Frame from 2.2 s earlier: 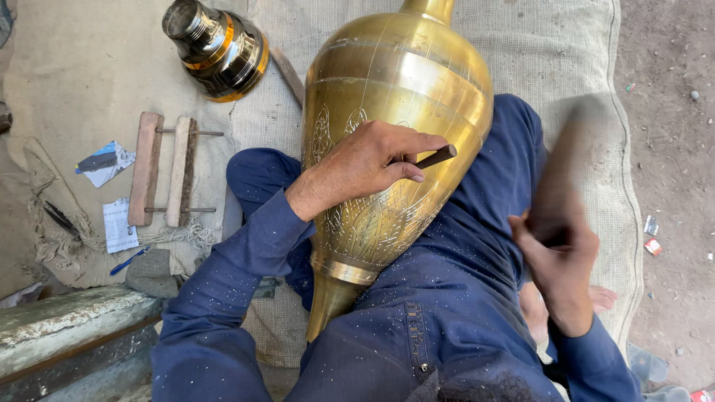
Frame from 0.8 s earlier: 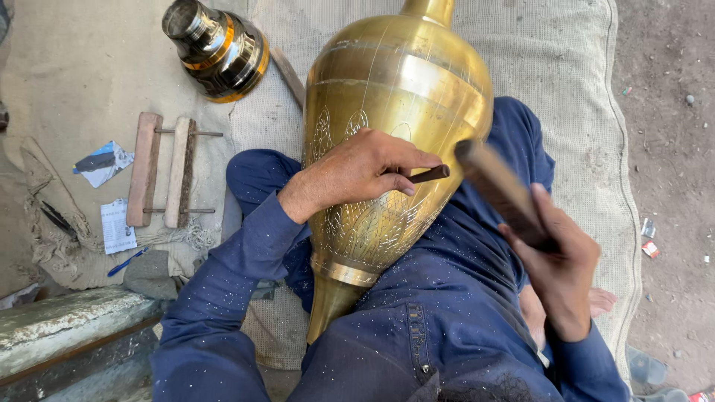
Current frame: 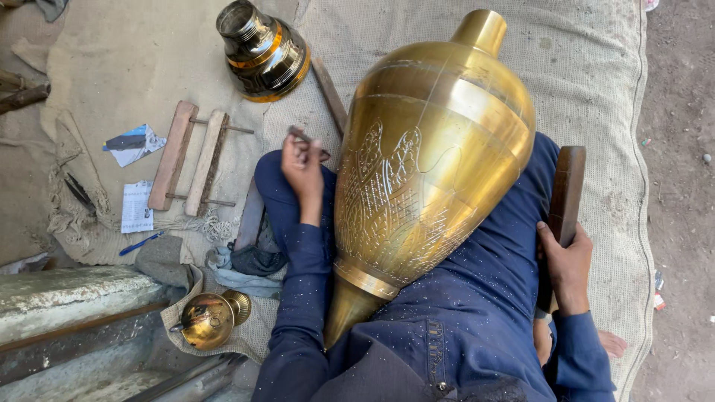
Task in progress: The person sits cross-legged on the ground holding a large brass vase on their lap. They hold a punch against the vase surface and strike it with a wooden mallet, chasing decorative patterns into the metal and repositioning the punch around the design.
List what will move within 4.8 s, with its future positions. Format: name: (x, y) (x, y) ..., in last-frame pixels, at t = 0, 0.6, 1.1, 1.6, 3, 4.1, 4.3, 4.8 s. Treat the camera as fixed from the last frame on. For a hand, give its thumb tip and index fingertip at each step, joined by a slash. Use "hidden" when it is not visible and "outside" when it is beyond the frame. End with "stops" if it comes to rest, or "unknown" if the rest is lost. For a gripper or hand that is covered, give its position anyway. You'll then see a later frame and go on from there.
small metal punch: (307, 142) (314, 140) (428, 152) (435, 157) (489, 162) (468, 139) (474, 139) (474, 138)
dark wooden mallet stick: (562, 218) (564, 223) (582, 195) (592, 142) (599, 215) (582, 176) (597, 166) (650, 147)
left hand: (318, 129)/(300, 113) (323, 131)/(304, 122) (445, 158)/(428, 134) (452, 161)/(428, 134) (477, 178)/(506, 143) (472, 158)/(480, 113) stops
right hand: (539, 223)/(548, 232) (542, 225)/(554, 228) (561, 211)/(578, 156) (589, 167)/(552, 101) (571, 238)/(609, 188) (562, 203)/(581, 138) (569, 198)/(600, 132) (608, 195)/(641, 116)

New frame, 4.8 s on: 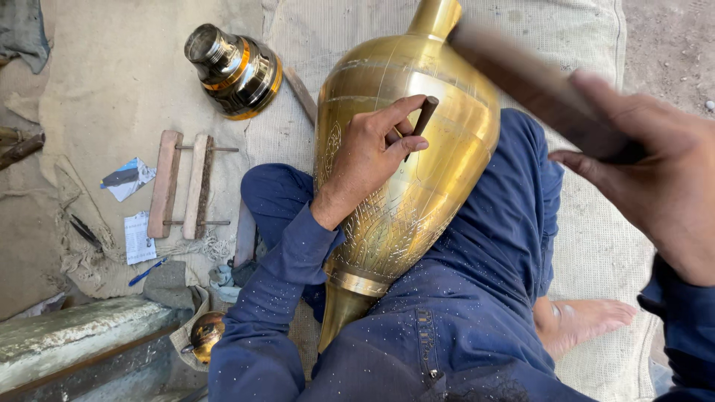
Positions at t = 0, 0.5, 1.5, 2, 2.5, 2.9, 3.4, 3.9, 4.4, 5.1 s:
small metal punch: (420, 126) (419, 130) (412, 138) (413, 141) (415, 141) (417, 142) (416, 149) (362, 157) (368, 157) (375, 162)
dark wooden mallet stick: (581, 112) (569, 108) (542, 142) (541, 147) (542, 148) (550, 155) (542, 164) (521, 128) (448, 97) (487, 119)
left hand: (426, 144)/(424, 97) (424, 149)/(424, 102) (420, 156)/(417, 112) (421, 158)/(418, 115) (422, 158)/(420, 112) (422, 162)/(420, 115) (419, 161)/(419, 119) (378, 154)/(358, 139) (384, 154)/(370, 153) (389, 156)/(373, 149)
right hand: (551, 166)/(565, 82) (540, 173)/(563, 85) (538, 185)/(559, 102) (539, 194)/(537, 114) (535, 189)/(539, 115) (539, 185)/(558, 102) (535, 196)/(559, 114) (510, 151)/(490, 97) (479, 120)/(385, 91) (464, 138)/(370, 88)

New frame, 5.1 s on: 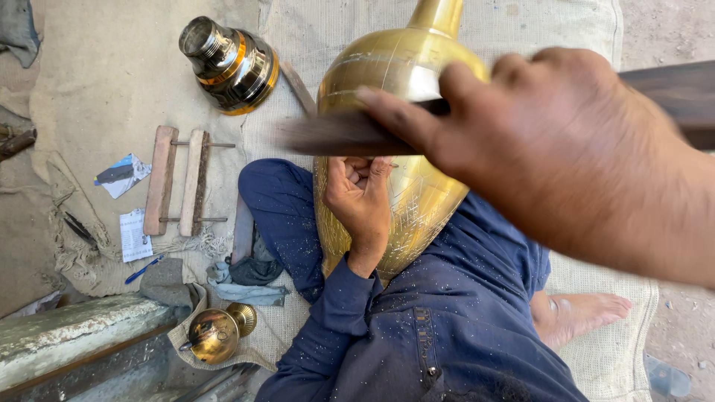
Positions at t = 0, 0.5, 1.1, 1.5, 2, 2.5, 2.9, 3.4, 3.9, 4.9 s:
small metal punch: (372, 160) (371, 156) (381, 164) (384, 164) (387, 163) (383, 155) (408, 127) (452, 142) (451, 141) (440, 144)
dark wooden mallet stick: (486, 117) (497, 122) (503, 122) (498, 128) (516, 139) (524, 148) (516, 159) (567, 176) (535, 183) (586, 186)
left hand: (386, 154)/(370, 147) (387, 158)/(372, 154) (398, 158)/(380, 146) (398, 158)/(378, 142) (402, 160)/(384, 149) (401, 159)/(383, 155) (419, 139)/(421, 101) (447, 163)/(477, 122) (440, 161)/(474, 120) (428, 166)/(460, 127)
right hand: (463, 136)/(366, 84) (511, 146)/(436, 94) (509, 138)/(430, 90) (501, 144)/(432, 95) (509, 149)/(444, 105) (541, 173)/(486, 119) (495, 213)/(534, 139) (518, 210)/(558, 175) (519, 215)/(551, 165) (532, 211)/(571, 186)

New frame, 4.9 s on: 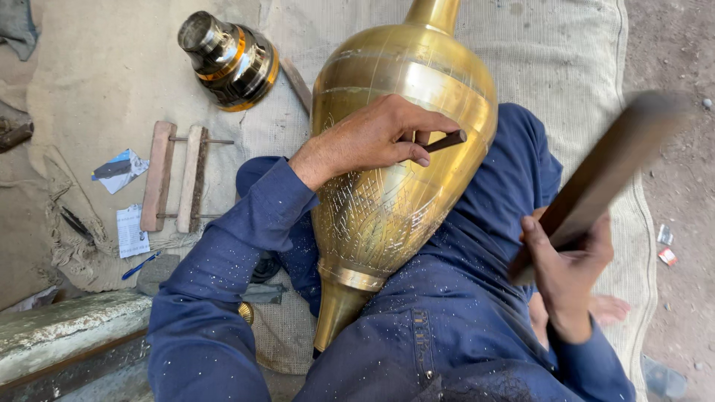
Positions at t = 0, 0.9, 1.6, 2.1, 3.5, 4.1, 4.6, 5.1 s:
small metal punch: (440, 145) (438, 147) (430, 150) (382, 106) (391, 131) (385, 143) (391, 141) (396, 144)
dark wooden mallet stick: (587, 190) (583, 174) (580, 180) (519, 180) (513, 90) (533, 76) (498, 75) (514, 121)
left hand: (427, 167)/(461, 128) (426, 167)/(456, 130) (419, 169)/(451, 134) (395, 120)/(389, 77) (407, 139)/(382, 105) (402, 148)/(378, 121) (406, 150)/(384, 119) (412, 152)/(386, 118)
right hand: (532, 214)/(571, 190) (526, 204)/(556, 186) (523, 205)/(552, 182) (501, 217)/(536, 165) (516, 117)/(476, 43) (536, 114)/(510, 30) (513, 133)/(491, 49) (523, 157)/(489, 92)

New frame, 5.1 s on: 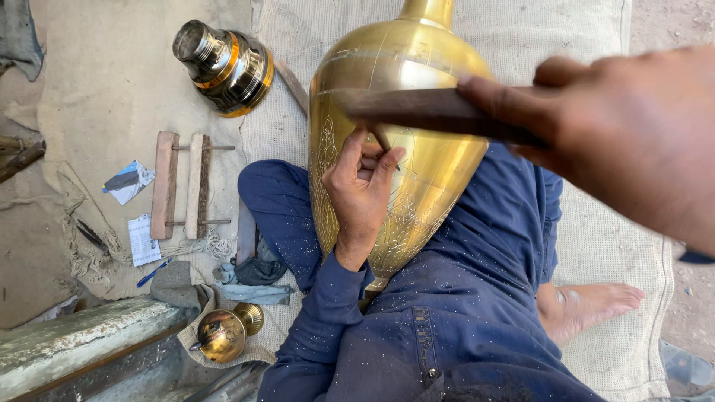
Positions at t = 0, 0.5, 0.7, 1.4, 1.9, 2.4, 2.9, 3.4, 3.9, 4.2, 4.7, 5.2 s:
small metal punch: (384, 143) (390, 148) (391, 150) (390, 151) (398, 135) (422, 130) (449, 149) (396, 141) (402, 141) (398, 144) (411, 142) (428, 144)
dark wooden mallet stick: (497, 114) (512, 112) (520, 124) (499, 124) (509, 97) (558, 147) (558, 184) (547, 184) (538, 118) (568, 100) (550, 117) (584, 133)
left hand: (401, 150)/(372, 117) (405, 153)/(379, 123) (403, 156)/(381, 133) (403, 146)/(383, 138) (414, 142)/(395, 119) (432, 149)/(428, 103) (439, 167)/(463, 130) (412, 151)/(394, 120) (420, 155)/(405, 120) (414, 154)/(401, 118) (422, 155)/(410, 115) (431, 162)/(440, 118)
right hand: (509, 150)/(469, 86) (510, 153)/(479, 84) (525, 161)/(489, 78) (518, 154)/(460, 101) (527, 145)/(501, 76) (567, 193)/(557, 126) (541, 233)/(577, 175) (536, 214)/(555, 152) (541, 143)/(523, 75) (560, 156)/(586, 58) (553, 159)/(559, 77) (548, 202)/(571, 132)

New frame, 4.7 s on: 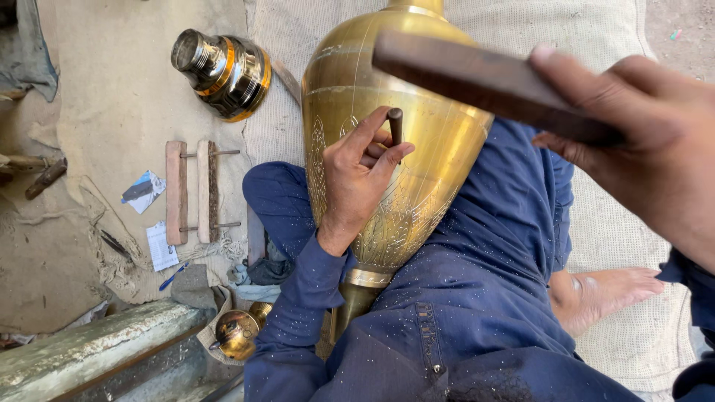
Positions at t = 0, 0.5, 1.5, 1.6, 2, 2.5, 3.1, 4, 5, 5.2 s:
small metal punch: (397, 134) (415, 135) (405, 137) (403, 137) (414, 121) (411, 137) (425, 157) (400, 107) (430, 136) (421, 126)
dark wooden mallet stick: (536, 98) (577, 112) (577, 221) (544, 191) (505, 170) (544, 146) (588, 193) (521, 163) (535, 169) (523, 161)
left hand: (410, 147)/(393, 106) (420, 154)/(424, 107) (416, 154)/(419, 114) (413, 155)/(413, 111) (405, 151)/(418, 106) (414, 157)/(424, 112) (414, 178)/(446, 142) (402, 129)/(420, 90) (418, 147)/(450, 121) (413, 137)/(437, 101)
right hand: (544, 143)/(540, 53) (544, 188)/(562, 111) (502, 231)/(521, 213) (499, 230)/(506, 219) (514, 217)/(522, 171) (528, 196)/(555, 168) (504, 233)/(524, 225) (481, 209)/(507, 194) (511, 206)/(548, 165) (516, 201)/(553, 140)

